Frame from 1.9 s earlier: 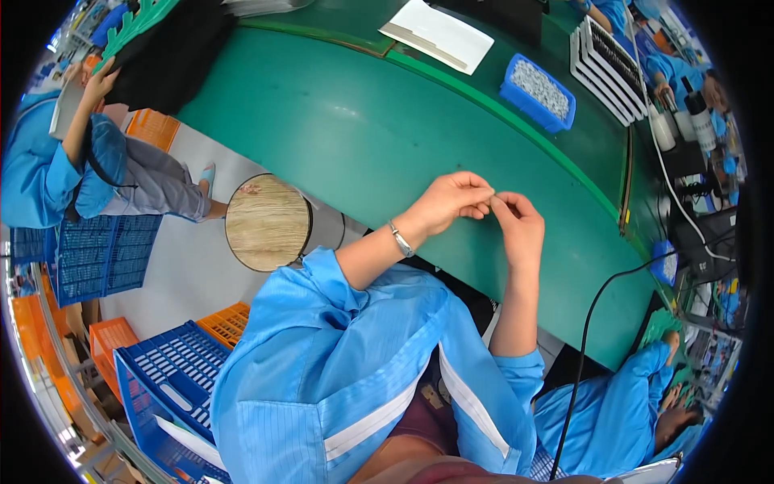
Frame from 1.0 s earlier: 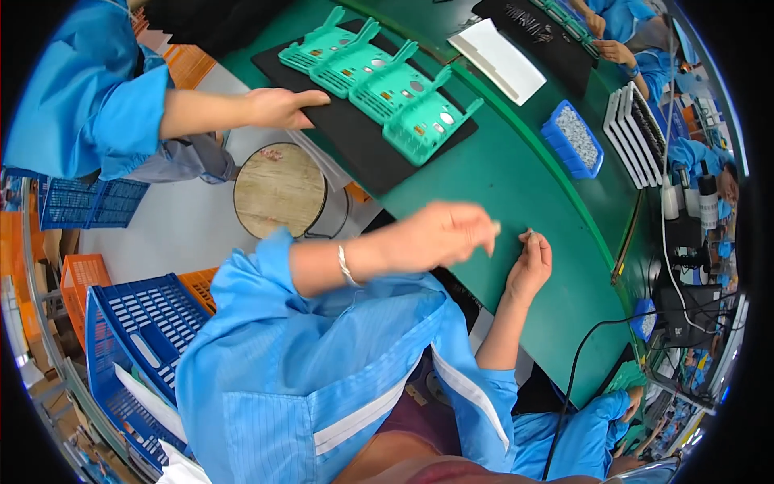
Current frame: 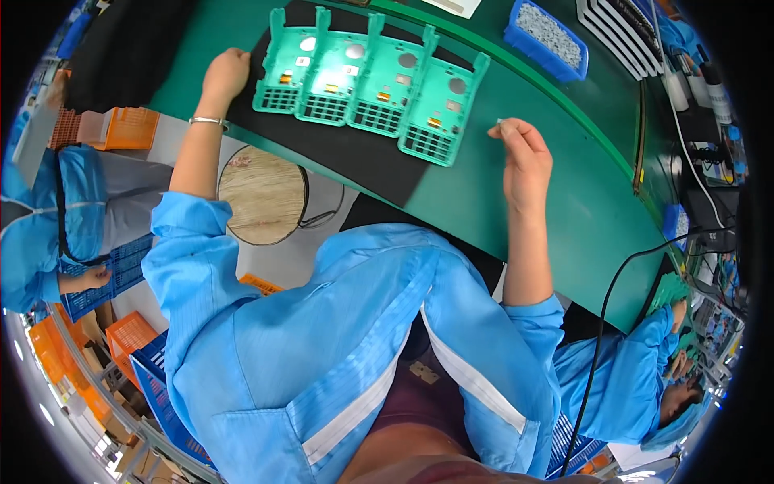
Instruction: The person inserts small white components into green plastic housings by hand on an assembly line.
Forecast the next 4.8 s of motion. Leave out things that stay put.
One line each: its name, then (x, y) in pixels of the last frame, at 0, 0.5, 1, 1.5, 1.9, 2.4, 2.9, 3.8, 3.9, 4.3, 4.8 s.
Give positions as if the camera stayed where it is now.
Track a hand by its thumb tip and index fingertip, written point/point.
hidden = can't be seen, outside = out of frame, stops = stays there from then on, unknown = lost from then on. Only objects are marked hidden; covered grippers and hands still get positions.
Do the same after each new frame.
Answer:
handful of small white components: hidden hidden hidden (272, 132) (285, 130) (301, 129) (300, 129) (295, 126) (295, 123) (301, 116) (292, 122)
small white component: (499, 121) (450, 77) hidden hidden hidden hidden hidden hidden hidden hidden hidden
small white component: hidden hidden hidden hidden (318, 99) (329, 89) (330, 93) (327, 87) (326, 84) (330, 75) (318, 99)
left hand: (244, 52)/(239, 57) (223, 78)/(230, 83) (231, 77)/(241, 77) (276, 109)/(300, 91) (299, 101)/(320, 101) (318, 95)/(330, 91) (317, 97)/(329, 93) (310, 89)/(324, 85) (310, 88)/(324, 85) (312, 77)/(328, 77) (303, 96)/(316, 92)
right hand: (506, 125)/(502, 120) (456, 82)/(459, 82) (434, 72)/(437, 79) (434, 73)/(438, 80) (435, 70)/(439, 82) (439, 84)/(439, 73) (439, 67)/(443, 66) (434, 76)/(433, 73) (435, 84)/(429, 72) (449, 93)/(437, 70) (324, 106)/(334, 102)

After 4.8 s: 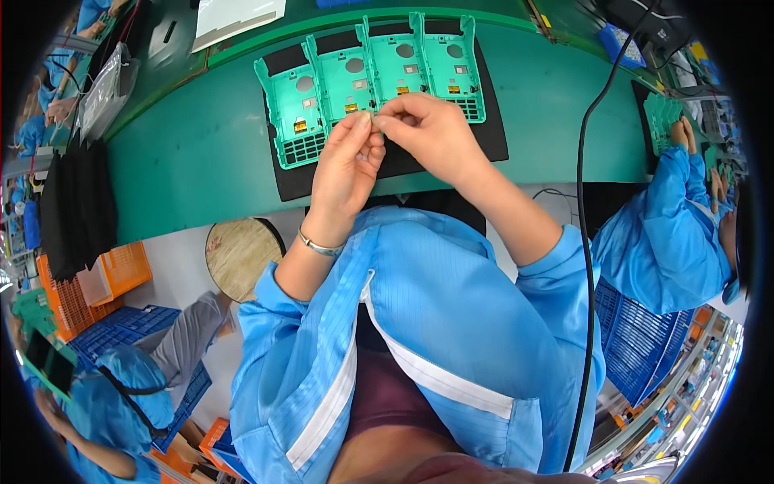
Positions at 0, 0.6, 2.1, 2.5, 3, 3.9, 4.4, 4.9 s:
handful of small white components: (356, 144) (348, 153) (317, 152) (317, 153) (317, 153) (309, 159) hidden hidden
small white component: (374, 117) (384, 83) hidden hidden hidden hidden hidden hidden
left hand: (359, 119)/(367, 113) (344, 121)/(362, 109) (287, 123)/(322, 107) (286, 127)/(321, 108) (290, 128)/(321, 108) (290, 131)/(303, 109) (255, 148)/(263, 136) (257, 155)/(264, 145)
right hand: (385, 122)/(386, 117) (387, 84)/(393, 85) (341, 124)/(341, 121) (337, 130)/(336, 128) (331, 133)/(329, 126) (344, 84)/(345, 83) (350, 88)/(356, 84) (340, 82)/(352, 82)

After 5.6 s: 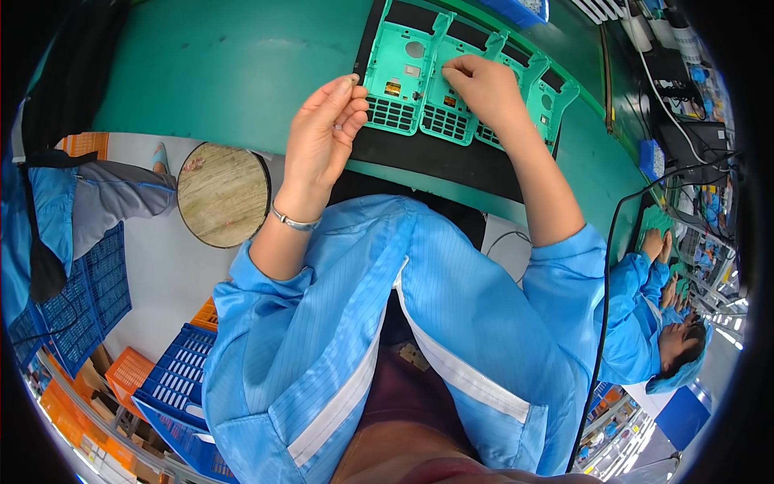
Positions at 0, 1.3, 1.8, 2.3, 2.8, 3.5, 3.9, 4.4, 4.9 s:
small white component: (354, 79) (363, 86) (347, 81) (344, 76) (355, 73) (357, 83) (374, 100) hidden hidden
left hand: (340, 85)/(354, 79) (350, 90)/(358, 86) (337, 88)/(347, 82) (334, 82)/(345, 76) (342, 81)/(354, 76) (343, 86)/(353, 83) (358, 93)/(365, 90) (337, 92)/(349, 74) (341, 97)/(350, 83)
right hand: (449, 73)/(451, 73) (460, 69)/(462, 65) (447, 71)/(455, 81) (437, 71)/(445, 73) (458, 99)/(442, 73) (381, 87)/(378, 83) (383, 95)/(383, 95) (404, 66)/(402, 59) (406, 74)/(412, 73)

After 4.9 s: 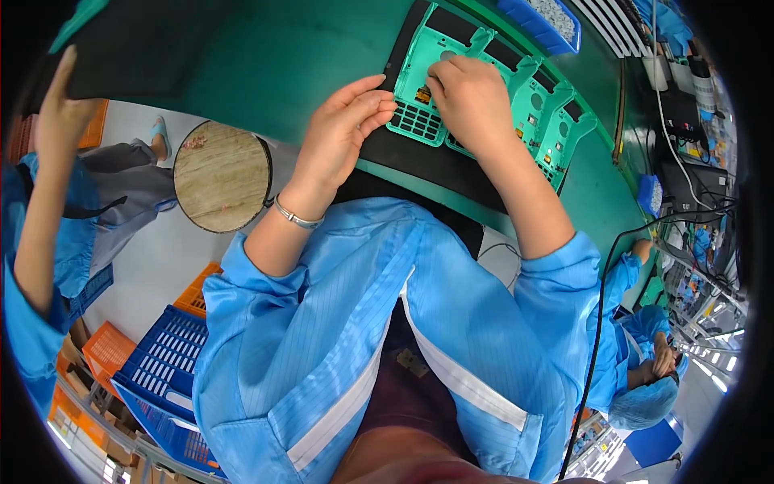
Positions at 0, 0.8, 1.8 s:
left hand: (373, 94)/(381, 81) (369, 97)/(379, 80) (317, 68)/(340, 67)
right hand: (437, 81)/(444, 82) (416, 65)/(423, 71) (434, 95)/(421, 67)

